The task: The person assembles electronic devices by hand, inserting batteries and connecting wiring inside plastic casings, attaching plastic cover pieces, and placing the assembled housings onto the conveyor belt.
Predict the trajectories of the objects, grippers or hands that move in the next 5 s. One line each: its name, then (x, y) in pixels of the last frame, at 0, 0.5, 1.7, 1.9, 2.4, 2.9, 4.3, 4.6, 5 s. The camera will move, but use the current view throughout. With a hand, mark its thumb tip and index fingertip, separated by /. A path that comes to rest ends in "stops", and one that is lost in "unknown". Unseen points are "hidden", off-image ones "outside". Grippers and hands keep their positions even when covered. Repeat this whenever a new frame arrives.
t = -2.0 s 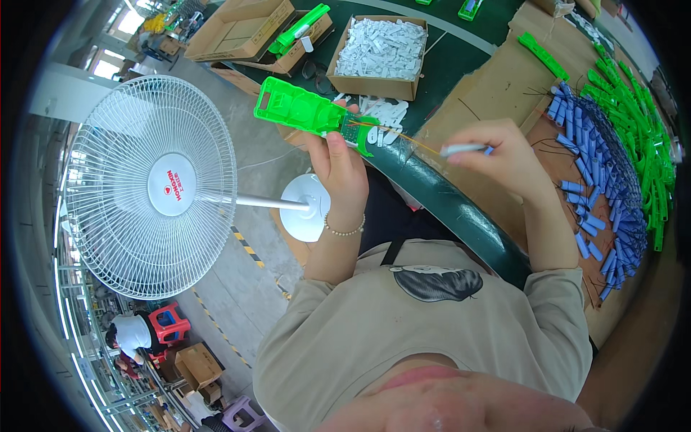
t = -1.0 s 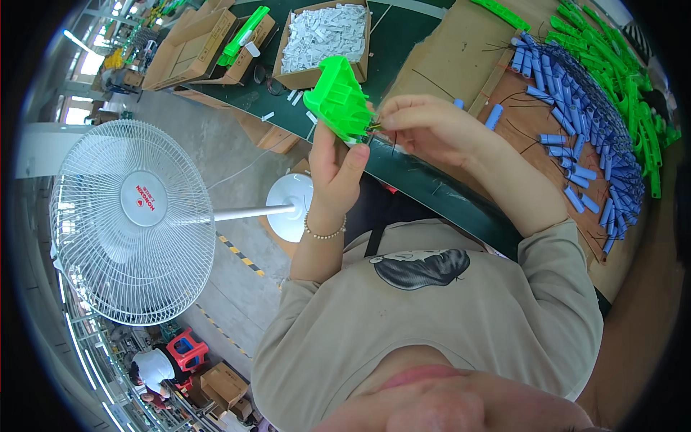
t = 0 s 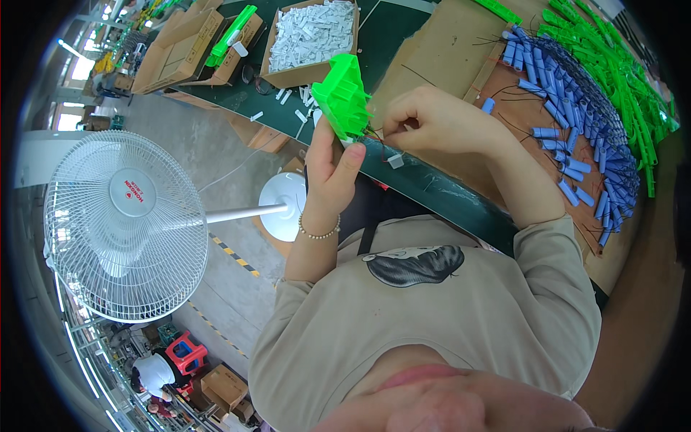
green plastic casing with wiring: (343, 97) (344, 99) (280, 93) (338, 114) (374, 128) (353, 120) (386, 158) (382, 171) (357, 120)
left hand: (361, 145)/(351, 102) (363, 145)/(353, 103) (294, 120)/(290, 98) (330, 122)/(339, 108) (356, 134)/(389, 130) (348, 132)/(365, 116) (380, 151)/(369, 115) (373, 147)/(375, 104) (361, 140)/(359, 112)
right hand: (394, 135)/(391, 135) (384, 137)/(389, 138) (397, 147)/(395, 132) (419, 107)/(415, 89) (414, 56)/(404, 40) (390, 78)/(371, 85) (375, 128)/(365, 112) (372, 139)/(358, 121) (371, 133)/(376, 129)

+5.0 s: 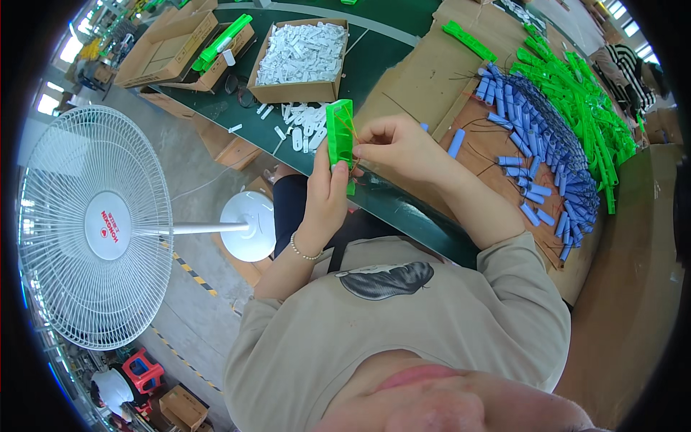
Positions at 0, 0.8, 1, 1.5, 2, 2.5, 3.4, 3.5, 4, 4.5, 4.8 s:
green plastic casing with wiring: (341, 143) (351, 151) (354, 156) (370, 151) (363, 158) (319, 156) (301, 160) (293, 159) (303, 144) (364, 166) (373, 166)
blue battery with wire leads: (456, 143) (458, 144) (455, 138) (379, 156) (360, 155) (310, 143) (291, 146) (281, 147) (299, 147) (366, 154) (375, 157)
small white plastic cover piece: hidden hidden hidden hidden hidden hidden hidden hidden (342, 147) (366, 127) (375, 129)
left hand: (344, 163)/(343, 135) (361, 173)/(359, 147) (363, 178)/(362, 149) (376, 181)/(366, 147) (371, 182)/(366, 148) (324, 161)/(328, 146) (305, 159)/(306, 143) (301, 157)/(298, 141) (330, 153)/(312, 133) (376, 169)/(372, 155) (384, 173)/(378, 158)
right hand: (357, 157)/(360, 153) (468, 151)/(459, 142) (465, 146)/(459, 134) (384, 164)/(393, 138) (370, 158)/(376, 133) (331, 77)/(327, 62) (322, 46)/(322, 43) (323, 44)/(324, 44) (351, 145)/(358, 148) (378, 131)/(379, 149) (385, 133)/(391, 151)

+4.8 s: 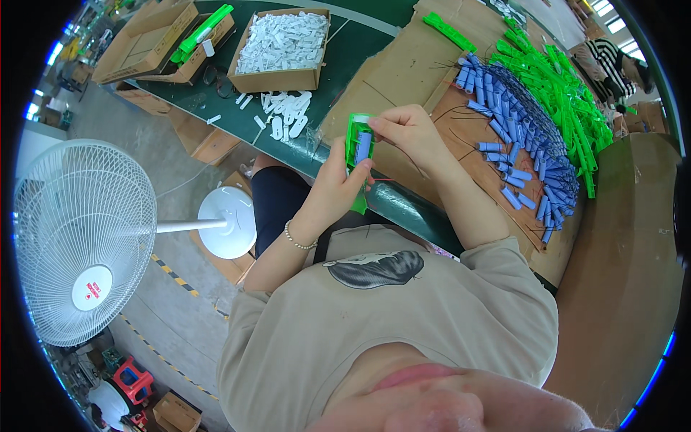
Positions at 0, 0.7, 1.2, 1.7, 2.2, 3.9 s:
green plastic casing with wiring: (360, 157) (362, 78) (385, 2) (362, 1) (343, 1) (343, 1)
blue battery with wire leads: (363, 148) (375, 89) (383, 10) (360, 5) (341, 1) (341, 1)
left hand: (370, 163)/(363, 148) (307, 78)/(356, 89) (383, 13)/(383, 7) (400, 3)/outside (423, 33)/(427, 24) (392, 164)/(402, 144)
right hand: (372, 122)/(378, 140) (400, 108)/(394, 100) (410, 113)/(414, 103) (414, 109)/(412, 103) (420, 110)/(423, 99) (561, 76)/(558, 70)

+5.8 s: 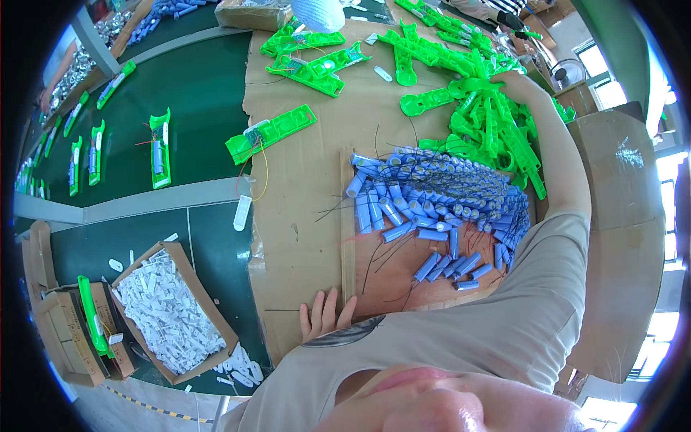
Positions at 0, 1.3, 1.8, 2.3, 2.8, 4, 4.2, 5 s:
green plastic casing with wiring: hidden hidden (395, 125) (379, 118) (431, 130) (252, 325) (288, 326) (324, 356)
bunch of green plastic casings: (480, 95) (297, 41) (430, 58) (430, 58) hidden hidden hidden hidden
left hand: (359, 319)/(351, 297) (369, 320)/(358, 294) (369, 322)/(360, 291) (372, 322)/(359, 288) (343, 331)/(325, 309) (273, 369)/(253, 340) (306, 364)/(297, 333) (305, 362)/(288, 345)
right hand: (504, 90)/(494, 80) (322, 31)/(319, 27) (472, 49)/(471, 34) (403, 133)/(400, 115) (472, 153)/(444, 144) (377, 374)/(351, 369) (356, 353)/(346, 353) (335, 358)/(312, 329)

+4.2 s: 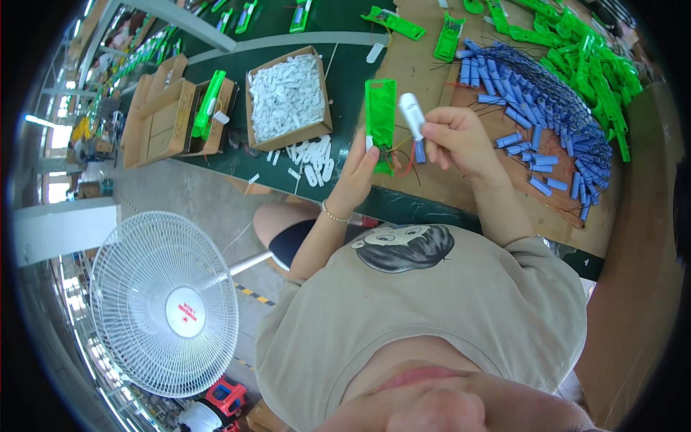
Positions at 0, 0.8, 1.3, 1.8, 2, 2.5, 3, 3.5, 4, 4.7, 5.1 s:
green plastic casing with wiring: (394, 23) (394, 23) (394, 23) (394, 23) (394, 23) (375, 15) (423, 17) (417, 19) (392, 78) (396, 88) (396, 88)
green plastic casing with wiring: (380, 123) (397, 159) (385, 138) (358, 124) (351, 126) (339, 140) (334, 152) (345, 147) (343, 144) (339, 136) (361, 144)
left hand: (379, 147)/(385, 125) (380, 144)/(376, 116) (381, 153)/(382, 127) (355, 140)/(355, 118) (354, 138)/(355, 119) (343, 147)/(342, 133) (347, 163)/(338, 145) (359, 161)/(351, 141) (347, 156)/(346, 134) (342, 149)/(342, 132) (368, 157)/(368, 141)
right hand: (426, 128)/(418, 135) (408, 134)/(400, 115) (383, 134)/(384, 111) (366, 136)/(372, 125) (361, 152)/(371, 150) (374, 32)/(377, 24) (427, 26)/(434, 18) (419, 29)/(426, 19) (398, 89)/(396, 64) (359, 168)/(366, 164) (475, 104)/(475, 94)

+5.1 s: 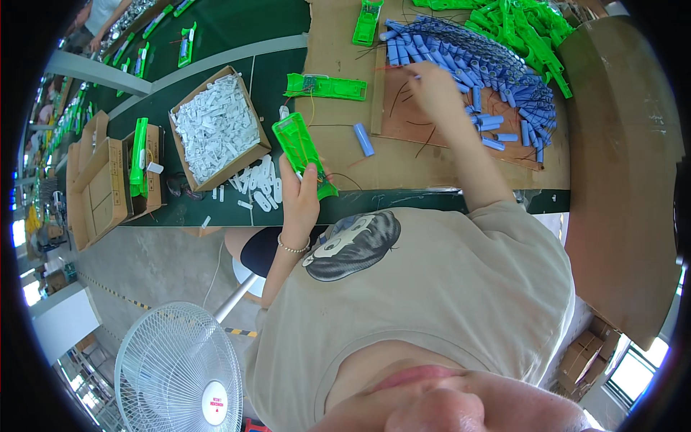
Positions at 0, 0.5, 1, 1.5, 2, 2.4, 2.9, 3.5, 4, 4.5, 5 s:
green plastic casing with wiring: (302, 154) (309, 153) (288, 148) (287, 153) (291, 151) (287, 165) (260, 204) (240, 215) (230, 204) (271, 179) (280, 173)
blue battery with wire leads: hidden (397, 75) (325, 148) (322, 168) (306, 147) (284, 166) (256, 199) (235, 211) (241, 209) (266, 169) (276, 163)
small white plastic cover piece: hidden hidden hidden hidden hidden hidden hidden (216, 132) (264, 188) (261, 148) (256, 144)
left hand: (314, 166)/(309, 149) (319, 165)/(313, 142) (297, 164)/(285, 140) (301, 166)/(286, 145) (310, 164)/(291, 144) (304, 179)/(283, 155) (269, 204)/(262, 192) (251, 212)/(240, 203) (266, 200)/(235, 190) (280, 180)/(271, 169) (290, 176)/(282, 163)
right hand: (407, 82)/(405, 72) (396, 84)/(394, 68) (309, 162)/(312, 148) (314, 177)/(315, 167) (304, 143)/(301, 126) (283, 162)/(280, 149) (230, 129)/(228, 120) (218, 125)/(218, 124) (271, 179)/(267, 173) (271, 141)/(276, 140) (264, 139)/(271, 138)

